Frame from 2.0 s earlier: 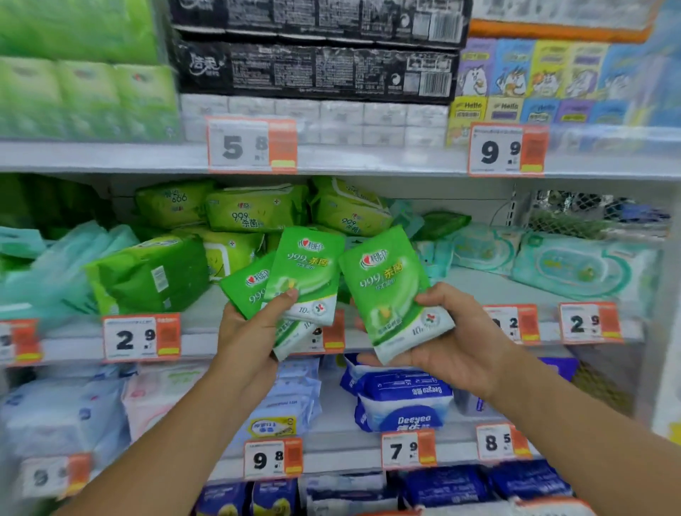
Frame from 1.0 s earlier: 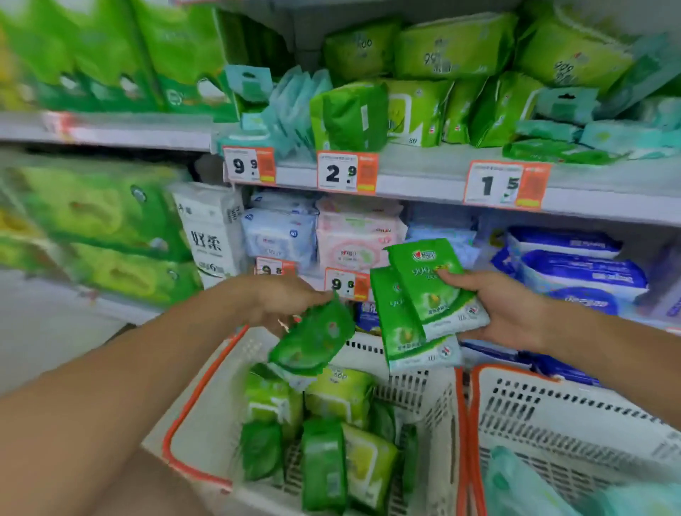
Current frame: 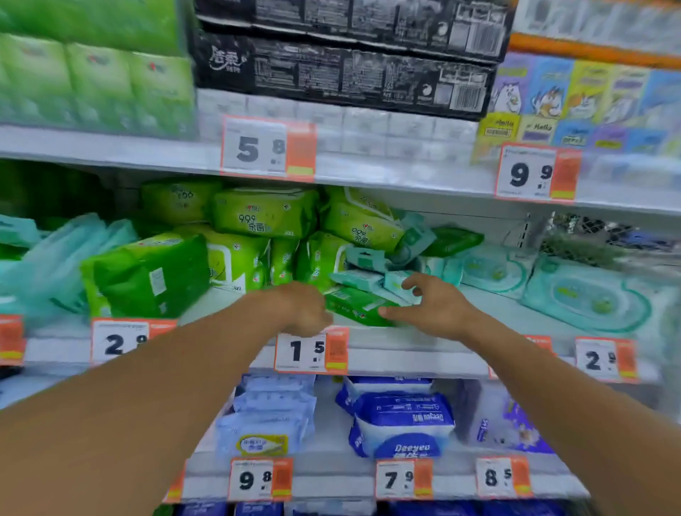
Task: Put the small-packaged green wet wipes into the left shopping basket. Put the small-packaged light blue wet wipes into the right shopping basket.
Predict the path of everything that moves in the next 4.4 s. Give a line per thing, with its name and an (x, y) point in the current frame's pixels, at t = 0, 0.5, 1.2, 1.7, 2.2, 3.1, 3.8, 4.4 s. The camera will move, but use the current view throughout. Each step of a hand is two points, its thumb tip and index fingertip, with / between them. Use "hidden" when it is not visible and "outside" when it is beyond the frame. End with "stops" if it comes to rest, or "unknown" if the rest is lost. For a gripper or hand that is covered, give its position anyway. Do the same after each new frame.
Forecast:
small green wipes pack: (360, 305) (372, 290) (303, 276) (334, 291) outside hidden hidden hidden
small light blue lidded wipes pack: (402, 285) (402, 285) (402, 285) (402, 285) (402, 285) (423, 284) (458, 301) hidden
flat light blue wipes pouch: (359, 280) (359, 280) (359, 280) (359, 280) (359, 280) (359, 280) (371, 291) (381, 300)
flat light blue wipes pouch: (365, 259) (365, 259) (365, 259) (365, 259) (365, 259) (365, 259) (381, 269) (393, 278)
left hand: (332, 316)/(316, 317) (355, 306)/(342, 250) (309, 282)/(315, 272) (294, 281)/(289, 299) (238, 345)/(242, 352) (375, 284)/(355, 290) (460, 310)/(456, 288) (401, 319)/(365, 289)
right hand: (379, 312)/(401, 287) (369, 275)/(356, 294) (347, 263)/(342, 249) (339, 303)/(347, 270) (259, 434)/(260, 424) (433, 288)/(431, 283) (485, 297)/(460, 311) (398, 301)/(407, 266)

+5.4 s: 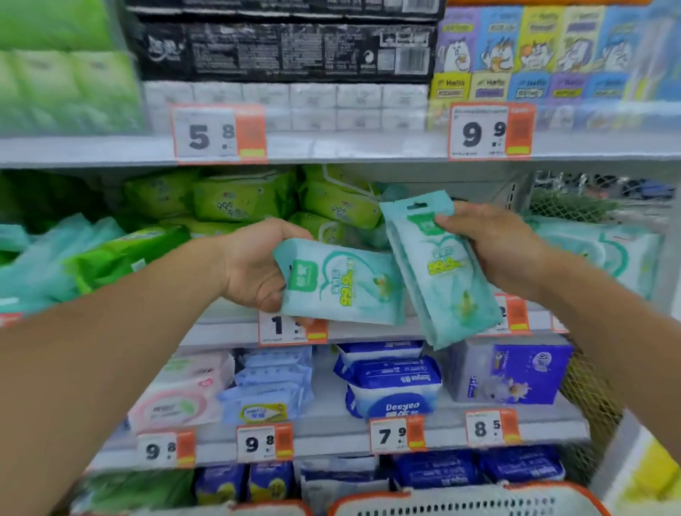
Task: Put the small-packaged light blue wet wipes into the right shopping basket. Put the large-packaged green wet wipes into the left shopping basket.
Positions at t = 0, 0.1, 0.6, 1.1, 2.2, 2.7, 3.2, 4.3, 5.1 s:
flat light blue wipes pouch: (343, 282) (347, 304) hidden hidden hidden hidden hidden hidden hidden
flat light blue wipes pouch: (438, 268) (418, 291) hidden hidden hidden hidden hidden hidden hidden
small light blue lidded wipes pack: (414, 242) (414, 242) (414, 242) (416, 245) (341, 258) (304, 299) (356, 307) hidden hidden
small light blue lidded wipes pack: (435, 243) (435, 243) (435, 243) (437, 253) (388, 285) (411, 295) (487, 328) hidden hidden
large green wipes pack: (340, 197) (340, 197) (340, 197) (340, 197) (340, 197) (340, 197) (340, 197) (340, 197) (341, 254)
small green wipes pack: (436, 209) (436, 209) (436, 209) (436, 209) (436, 209) (436, 209) (436, 209) (436, 209) (425, 286)
left hand: (320, 256)/(334, 283) (336, 277)/(339, 305) (415, 238)/(409, 254) (402, 294)/(385, 277) (339, 248)/(347, 251) (298, 281)/(302, 278) (332, 273)/(346, 281) (444, 314)/(454, 314) (356, 252)/(315, 227)
right hand: (434, 219)/(417, 219) (418, 246)/(403, 249) (479, 271)/(476, 264) (396, 237)/(427, 222) (389, 237)/(356, 243) (426, 315)/(419, 274) (504, 343)/(484, 334) (514, 398)/(511, 390) (395, 282)/(398, 271)

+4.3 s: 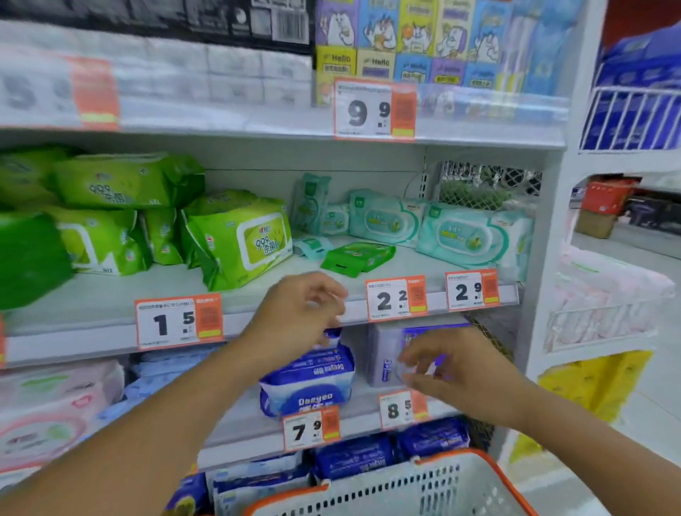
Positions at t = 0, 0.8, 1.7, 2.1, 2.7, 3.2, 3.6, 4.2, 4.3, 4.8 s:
large green wipes pack: (239, 243) (245, 243) (61, 474) outside hidden hidden hidden hidden outside outside
small green wipes pack: (359, 257) (335, 273) (252, 302) (286, 286) (315, 271) (319, 263) (204, 248) (124, 306) (133, 378) outside
left hand: (339, 300)/(348, 299) (257, 241)/(213, 215) outside outside (218, 283)/(214, 293) (224, 281)/(222, 286) (166, 259)/(165, 245) (17, 361)/outside outside (49, 284)/(37, 272)
right hand: (405, 376)/(403, 369) (303, 272)/(309, 260) outside/(101, 372) outside (291, 272)/(320, 234) (320, 259)/(326, 264) (231, 189)/(203, 237) (73, 326)/(53, 291) (90, 385)/(66, 365) (148, 271)/(138, 278)

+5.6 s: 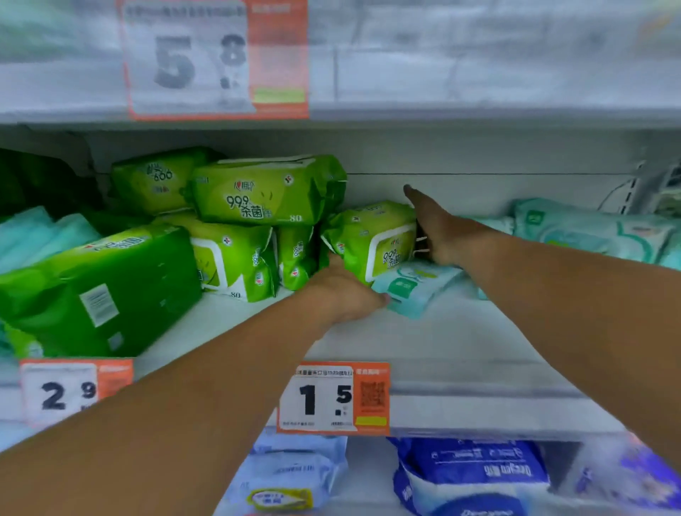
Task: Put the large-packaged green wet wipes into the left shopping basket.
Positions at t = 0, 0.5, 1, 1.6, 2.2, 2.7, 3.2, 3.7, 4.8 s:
large green wipes pack: (370, 240) (410, 217) (290, 356) outside outside stops
large green wipes pack: (267, 190) (267, 190) (267, 190) (267, 190) (267, 190) (267, 190) (288, 213) (242, 349) outside
left hand: (388, 296)/(342, 259) (379, 250)/(359, 223) (206, 412)/(179, 327) outside (96, 484)/(93, 471) (241, 244)/(209, 207) (187, 191)/(215, 222) (53, 378)/(143, 347) outside
right hand: (408, 182)/(400, 227) (466, 247)/(454, 211) (368, 411)/(349, 360) outside outside (278, 170)/(353, 173) (302, 220)/(311, 210) outside/(323, 280) outside

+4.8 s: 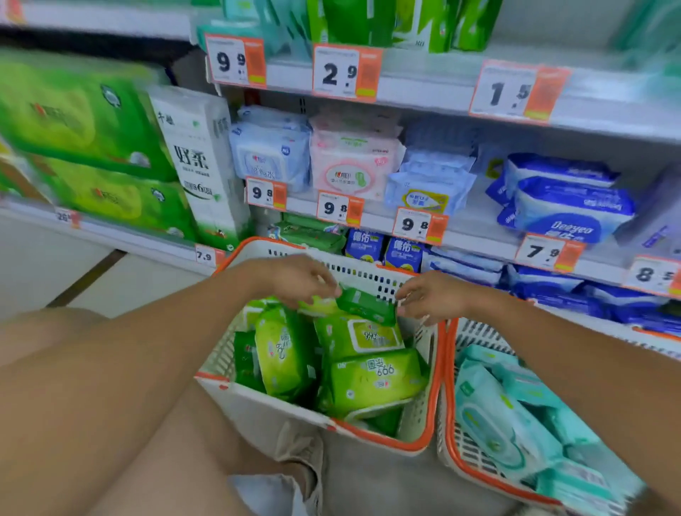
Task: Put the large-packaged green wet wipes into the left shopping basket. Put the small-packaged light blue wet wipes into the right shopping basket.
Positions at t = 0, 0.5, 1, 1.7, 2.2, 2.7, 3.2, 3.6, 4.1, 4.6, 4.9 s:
large green wipes pack: (353, 21) (354, 4) (398, 9) (437, 12) (501, 7) (259, 244) (215, 340) (213, 341) hidden hidden hidden
flat light blue wipes pouch: hidden (353, 10) (353, 10) (353, 10) (353, 10) (353, 10) (353, 10) (353, 10) (362, 26) (354, 27) (323, 2)
left hand: (343, 298)/(335, 295) (352, 2)/outside (371, 43)/(387, 5) (388, 50)/outside (433, 34)/(430, 34) (219, 265)/(234, 243) (206, 306)/(205, 312) (274, 255)/(275, 254) (289, 53)/(264, 39) (304, 39)/(276, 9) outside
right hand: (396, 314)/(395, 302) outside (386, 9)/outside (449, 8)/outside (551, 8)/(515, 15) (276, 249)/(290, 216) (233, 357)/(238, 304) (287, 276)/(287, 262) (354, 41)/(386, 18) (353, 41)/(375, 39) outside

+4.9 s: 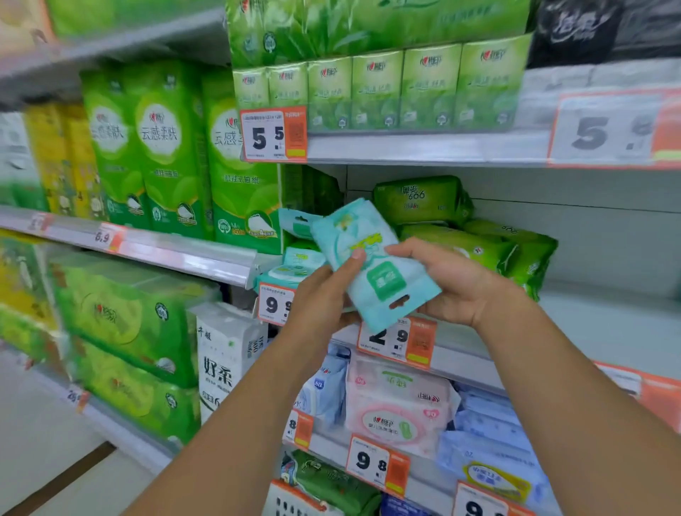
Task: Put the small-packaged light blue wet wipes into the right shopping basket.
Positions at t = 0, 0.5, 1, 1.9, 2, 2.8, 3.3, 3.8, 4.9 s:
flat light blue wipes pouch: (375, 264) (287, 297) (351, 304) outside outside hidden hidden hidden hidden
flat light blue wipes pouch: (356, 254) (364, 251) (447, 254) outside outside hidden hidden hidden hidden
left hand: (362, 256)/(366, 260) (304, 302)/(288, 283) (341, 328)/(333, 287) outside outside outside/(680, 297) outside outside outside
right hand: (382, 256)/(364, 265) (373, 287)/(378, 281) (443, 232)/(483, 246) outside outside outside outside outside outside

